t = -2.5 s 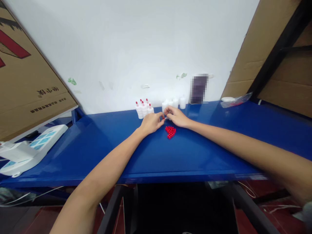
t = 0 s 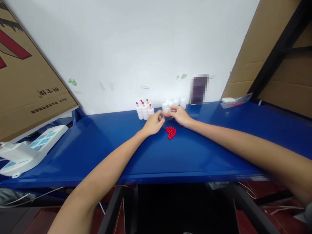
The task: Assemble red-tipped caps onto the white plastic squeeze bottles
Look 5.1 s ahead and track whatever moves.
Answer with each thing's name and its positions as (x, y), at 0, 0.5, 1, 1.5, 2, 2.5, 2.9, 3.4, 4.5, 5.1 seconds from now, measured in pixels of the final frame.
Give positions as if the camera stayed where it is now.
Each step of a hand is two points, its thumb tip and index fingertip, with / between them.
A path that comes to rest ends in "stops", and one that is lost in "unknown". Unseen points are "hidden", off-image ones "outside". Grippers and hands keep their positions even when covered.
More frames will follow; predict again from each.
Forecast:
white plastic squeeze bottle: (167, 112) (165, 113) (152, 112) stops
left hand: (163, 119)/(165, 118) (167, 120)/(171, 117) (151, 107)/(154, 100) (152, 110)/(152, 102) (153, 109)/(155, 104) (163, 120)/(165, 121) (164, 125)/(165, 127) (172, 126)/(162, 131) (170, 126)/(161, 130) (168, 125)/(161, 131)
right hand: (163, 114)/(166, 113) (165, 109)/(165, 114) (169, 106)/(166, 113) (168, 114)/(167, 118) (166, 117)/(160, 106) (168, 114)/(162, 109) (168, 109)/(169, 104) (167, 109)/(164, 111) stops

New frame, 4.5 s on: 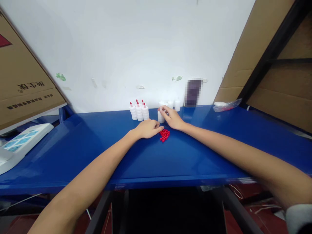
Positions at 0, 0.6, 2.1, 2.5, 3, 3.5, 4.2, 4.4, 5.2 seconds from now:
left hand: (164, 128)/(154, 132) (162, 127)/(154, 133) (159, 135)/(160, 133) (159, 137)/(159, 135) (161, 137)/(160, 135) (160, 137)/(160, 134) (159, 137)/(160, 134) (159, 137)/(159, 134) (162, 137)/(162, 135)

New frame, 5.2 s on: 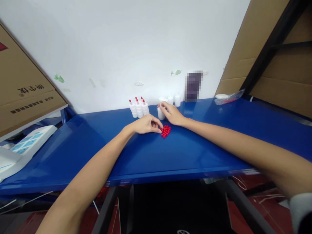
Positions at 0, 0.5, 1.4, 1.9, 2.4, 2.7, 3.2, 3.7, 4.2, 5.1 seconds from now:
white plastic squeeze bottle: (161, 112) (161, 112) (161, 113) (161, 113) (161, 113) (161, 113) (162, 114) (161, 114) (145, 112) (135, 118)
small red cap: (161, 130) (161, 130) (156, 113) (156, 113) (156, 113) (157, 114) (157, 114) (157, 114) (140, 110) (135, 115)
left hand: (163, 133)/(163, 131) (161, 131)/(161, 130) (156, 115)/(156, 115) (156, 114)/(157, 113) (157, 114)/(158, 114) (158, 115)/(159, 114) (158, 115)/(159, 114) (158, 116)/(159, 115) (143, 111)/(142, 112) (141, 106)/(141, 105)
right hand: (160, 107)/(158, 109) (160, 107)/(158, 109) (159, 115)/(155, 114) (158, 115)/(155, 115) (157, 113)/(158, 117) (157, 113)/(159, 117) (157, 114)/(158, 117) (158, 112)/(158, 117) (159, 110)/(159, 115) (160, 109)/(161, 115)

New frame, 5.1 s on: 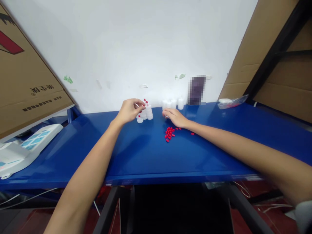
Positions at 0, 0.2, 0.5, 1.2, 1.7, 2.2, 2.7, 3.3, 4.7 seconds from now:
left hand: (146, 108)/(145, 107) (154, 111)/(154, 110) (161, 115)/(162, 115) (163, 118)/(166, 115) (163, 116)/(166, 114) (162, 116)/(165, 114) (163, 116)/(165, 115) (163, 116)/(164, 115) (136, 114)/(135, 114)

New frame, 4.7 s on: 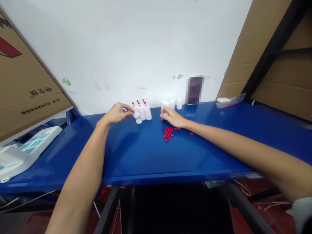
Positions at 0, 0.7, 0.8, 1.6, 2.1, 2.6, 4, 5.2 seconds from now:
left hand: (134, 115)/(133, 115) (138, 116)/(138, 114) (138, 116)/(138, 114) (138, 116)/(137, 115) (156, 112)/(157, 109) (162, 118)/(167, 115) (132, 104)/(132, 104) (156, 111)/(155, 112)
right hand: (161, 116)/(162, 116) (160, 115)/(161, 116) (160, 115)/(161, 117) (159, 114)/(159, 118) (163, 109)/(162, 120) (162, 117)/(160, 121) (163, 117)/(162, 123) (163, 113)/(162, 118)

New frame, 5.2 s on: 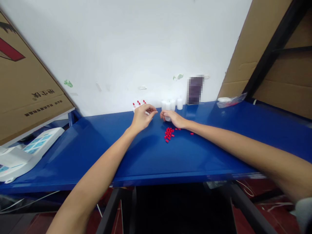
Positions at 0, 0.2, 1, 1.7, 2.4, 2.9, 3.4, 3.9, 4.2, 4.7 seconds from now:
white plastic squeeze bottle: (167, 117) (167, 117) (164, 116) (164, 116) (155, 109) (132, 107) (133, 111) stops
white plastic squeeze bottle: hidden hidden hidden hidden hidden (164, 105) (164, 105) (166, 114) stops
left hand: (157, 112)/(156, 112) (160, 115)/(160, 115) (161, 119)/(167, 116) (162, 119)/(166, 115) (151, 109)/(152, 107) (132, 106)/(132, 103) (135, 111)/(139, 109) (149, 108)/(151, 106) (158, 125)/(163, 125) (158, 125)/(159, 125)
right hand: (164, 113)/(162, 119) (163, 114)/(163, 119) (163, 117)/(164, 119) (164, 116)/(163, 117) (165, 109)/(162, 109) (164, 116)/(159, 116) stops

